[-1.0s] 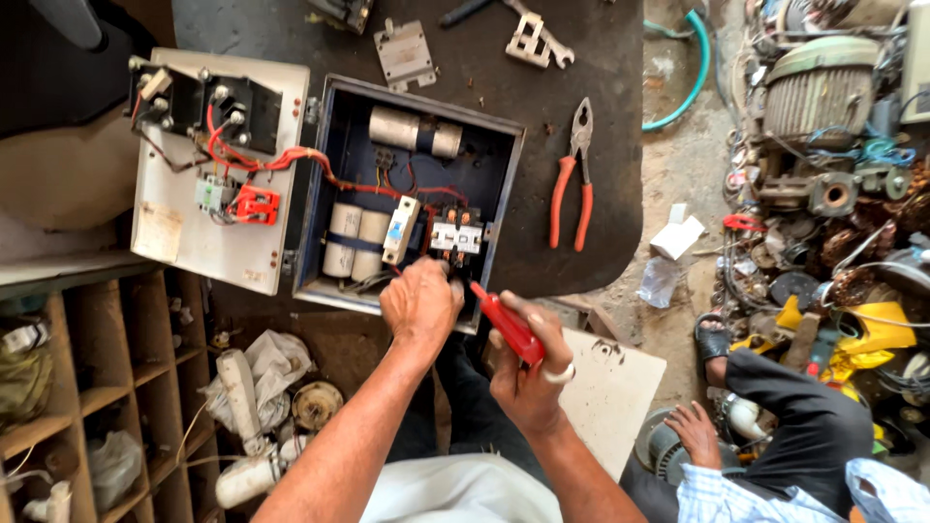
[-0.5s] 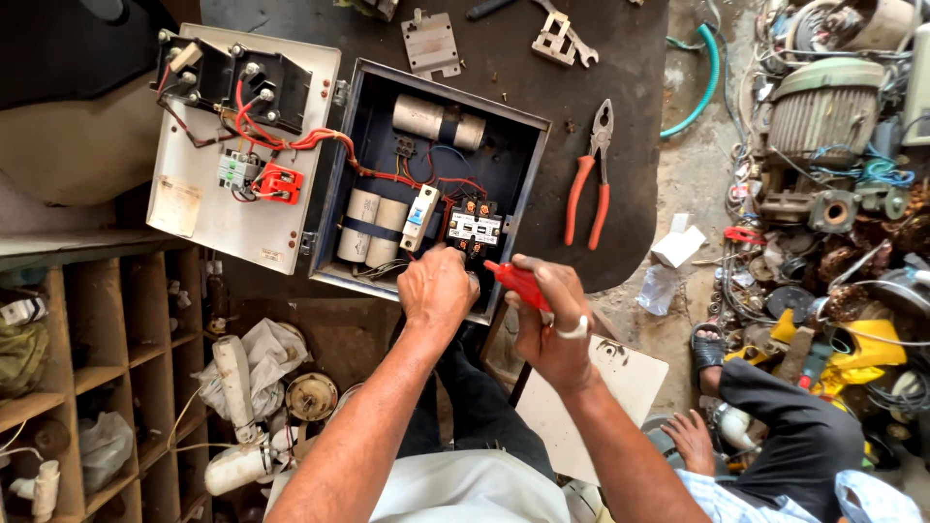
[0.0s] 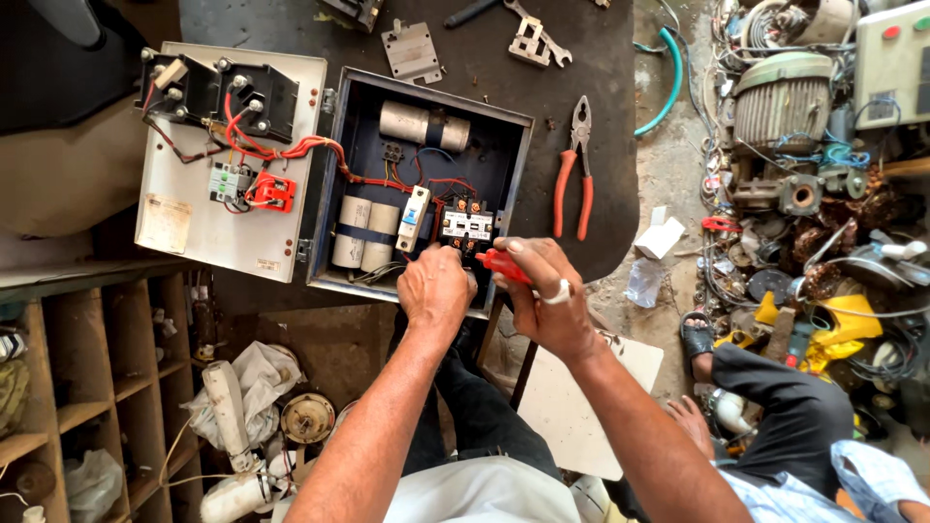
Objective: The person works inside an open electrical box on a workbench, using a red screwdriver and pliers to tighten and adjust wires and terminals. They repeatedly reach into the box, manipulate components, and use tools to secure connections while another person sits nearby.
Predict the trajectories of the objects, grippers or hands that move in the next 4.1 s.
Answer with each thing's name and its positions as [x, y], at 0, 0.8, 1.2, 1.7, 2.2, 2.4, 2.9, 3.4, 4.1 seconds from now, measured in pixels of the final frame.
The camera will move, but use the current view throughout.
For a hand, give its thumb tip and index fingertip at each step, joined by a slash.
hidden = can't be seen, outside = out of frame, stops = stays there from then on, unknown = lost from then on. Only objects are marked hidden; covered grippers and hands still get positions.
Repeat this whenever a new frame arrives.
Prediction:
red screwdriver: [503, 266] [479, 256] [481, 250] [482, 244] [476, 244] [477, 249] [477, 244] [477, 238] hidden
left hand: [457, 273]/[453, 272] [451, 269]/[442, 267] [450, 270]/[444, 262] [454, 274]/[436, 263] [456, 273]/[443, 264] stops
right hand: [499, 272]/[512, 247] [475, 260]/[447, 226] [478, 251]/[449, 217] [469, 249]/[453, 211] [471, 252]/[442, 210] [467, 253]/[441, 214] [465, 251]/[439, 208] [462, 248]/[436, 204] [462, 254]/[434, 217]

